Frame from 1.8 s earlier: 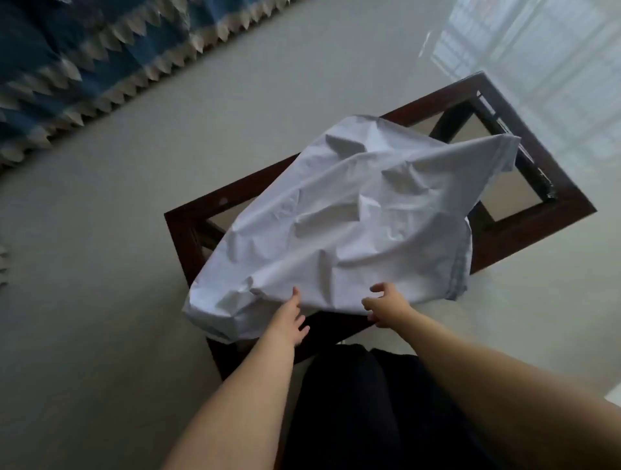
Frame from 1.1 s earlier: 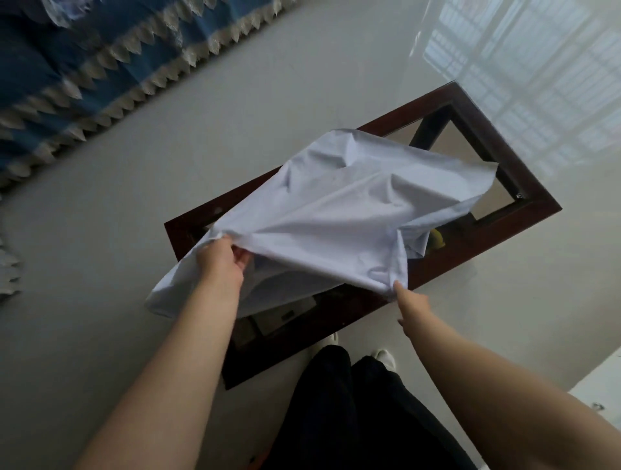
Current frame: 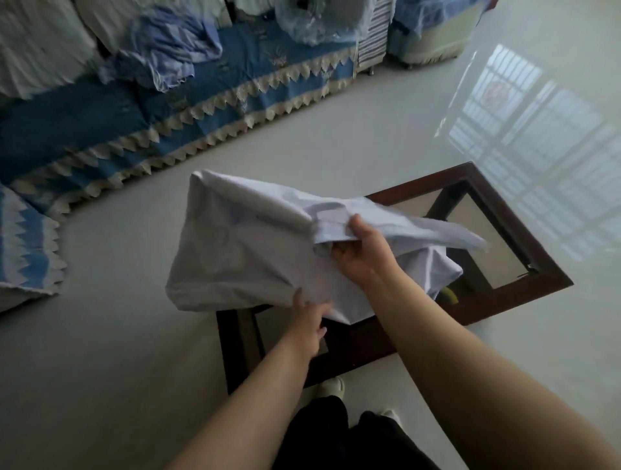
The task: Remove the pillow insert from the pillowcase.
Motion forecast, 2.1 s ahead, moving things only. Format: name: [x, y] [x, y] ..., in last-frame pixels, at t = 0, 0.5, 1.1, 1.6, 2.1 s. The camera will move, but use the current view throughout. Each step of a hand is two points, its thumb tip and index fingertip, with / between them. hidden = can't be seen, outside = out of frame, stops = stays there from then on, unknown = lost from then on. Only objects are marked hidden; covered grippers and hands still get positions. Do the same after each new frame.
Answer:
light blue checked pillowcase: [296, 244] [312, 277] [356, 279] [365, 303] [321, 307]
left hand: [330, 296]/[311, 288] [314, 258]/[321, 272] [334, 212]/[335, 209] [416, 192]/[378, 201] [350, 292]/[340, 297]
right hand: [353, 218]/[337, 218] [380, 182]/[360, 188] [461, 146]/[442, 134] [439, 249]/[425, 257] [361, 225]/[340, 222]

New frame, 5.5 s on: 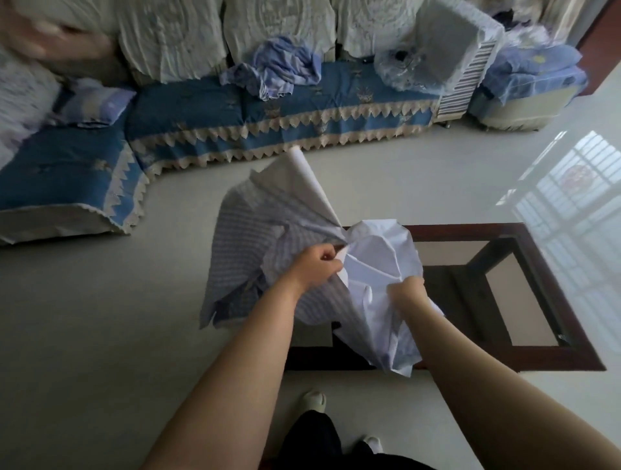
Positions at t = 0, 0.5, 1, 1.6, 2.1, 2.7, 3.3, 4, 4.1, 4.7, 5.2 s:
light blue checked pillowcase: [315, 266] [334, 288] [327, 281] [351, 263] [335, 267] [335, 261] [330, 269] [357, 267] [359, 277] [353, 293] [353, 305]
left hand: [339, 264]/[332, 265] [351, 289]/[335, 284] [242, 261]/[240, 254] [352, 240]/[351, 236] [343, 240]/[341, 233] [369, 216]/[372, 220] [346, 206]/[356, 191] [345, 192]/[362, 198] [354, 193]/[365, 213] [354, 223]/[331, 203] [344, 253]/[331, 243]
right hand: [393, 287]/[399, 282] [405, 333]/[404, 339] [430, 319]/[420, 322] [358, 236]/[336, 251] [421, 270]/[417, 275] [343, 226]/[341, 222] [415, 301]/[411, 295] [361, 218]/[362, 231] [352, 231]/[348, 244] [361, 242]/[370, 244] [409, 241]/[399, 247]

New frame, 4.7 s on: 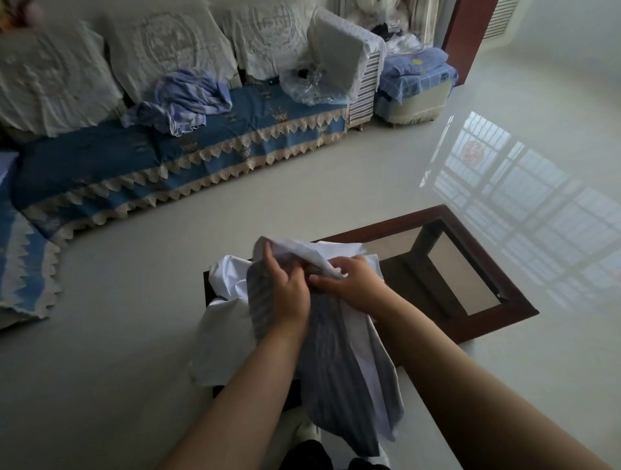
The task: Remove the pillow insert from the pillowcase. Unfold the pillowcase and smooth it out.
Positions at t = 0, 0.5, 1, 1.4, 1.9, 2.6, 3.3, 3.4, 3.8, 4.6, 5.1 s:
light blue checked pillowcase: [315, 329] [319, 339] [335, 336] [333, 340] [351, 361] outside hidden outside outside outside outside
left hand: [298, 258]/[270, 241] [296, 286]/[281, 278] [327, 292]/[327, 284] [351, 312]/[343, 303] [415, 303]/[431, 302] outside unknown
right hand: [309, 276]/[319, 273] [354, 261]/[347, 267] [365, 244]/[371, 261] [392, 260]/[387, 254] [400, 294]/[386, 290] outside unknown

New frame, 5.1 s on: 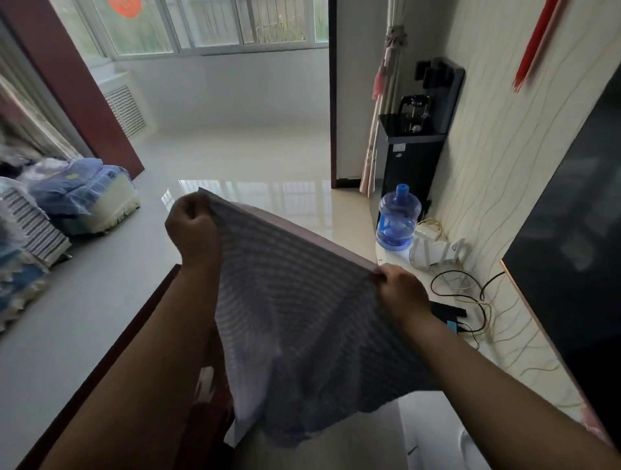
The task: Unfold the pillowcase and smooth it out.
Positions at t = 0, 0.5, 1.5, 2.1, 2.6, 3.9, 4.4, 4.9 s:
light blue checked pillowcase: [306, 325] [295, 326] [274, 312] [280, 303] [297, 333] [273, 337] [278, 335] [300, 341]
left hand: [203, 197]/[210, 198] [101, 239]/[102, 228] [26, 198]/[43, 190] [90, 243]/[101, 234] [206, 199]/[172, 193] [205, 228]/[207, 242] [200, 224]/[203, 246] [207, 244]/[209, 257]
right hand: [373, 272]/[373, 275] [323, 207]/[321, 187] [322, 152]/[321, 153] [322, 184]/[327, 192] [301, 202]/[311, 217] [340, 299]/[346, 302] [347, 303]/[351, 307] [387, 261]/[374, 271]

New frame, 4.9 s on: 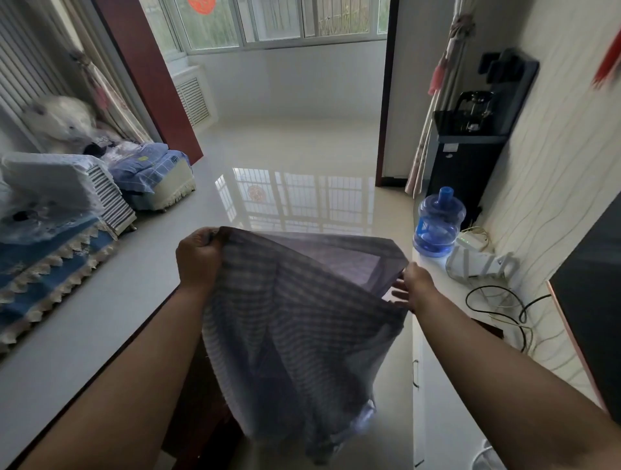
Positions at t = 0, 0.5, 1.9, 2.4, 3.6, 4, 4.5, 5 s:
light blue checked pillowcase: [301, 329] [294, 316] [270, 328] [288, 339] [270, 337] [285, 345] [302, 352] [297, 327]
left hand: [224, 226]/[227, 238] [240, 216]/[242, 229] [187, 218]/[192, 229] [159, 263]/[161, 264] [148, 250]/[154, 257] [208, 230]/[198, 216] [316, 239]/[309, 227] [265, 171]/[261, 171]
right hand: [403, 264]/[389, 273] [338, 336]/[359, 319] [353, 349]/[368, 330] [407, 227]/[413, 227] [381, 226]/[397, 239] [354, 220]/[358, 225] [282, 199]/[290, 219] [325, 296]/[325, 292]

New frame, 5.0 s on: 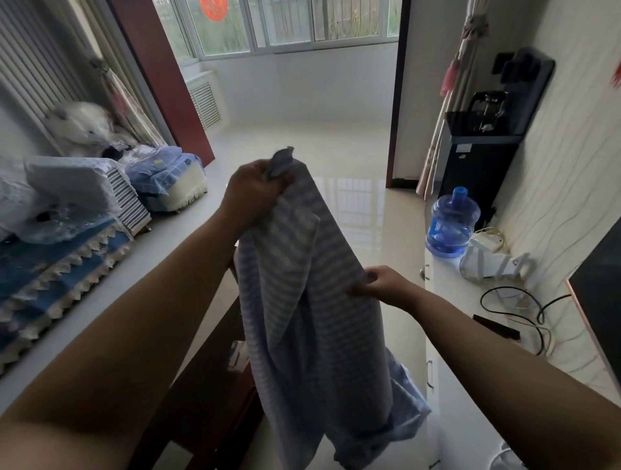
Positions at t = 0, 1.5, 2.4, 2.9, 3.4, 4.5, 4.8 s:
light blue checked pillowcase: [320, 320] [306, 334] [278, 307] [301, 330] [295, 328] [308, 363] [328, 353]
left hand: [291, 168]/[286, 168] [282, 248]/[281, 257] [226, 238]/[215, 238] [174, 265]/[163, 266] [223, 248]/[219, 247] [288, 247]/[282, 248] [324, 274]/[318, 270]
right hand: [346, 290]/[346, 287] [377, 345]/[401, 398] [355, 299]/[352, 300] [471, 298]/[467, 313] [447, 318]/[477, 320] [383, 330]/[380, 325] [313, 250]/[322, 245]

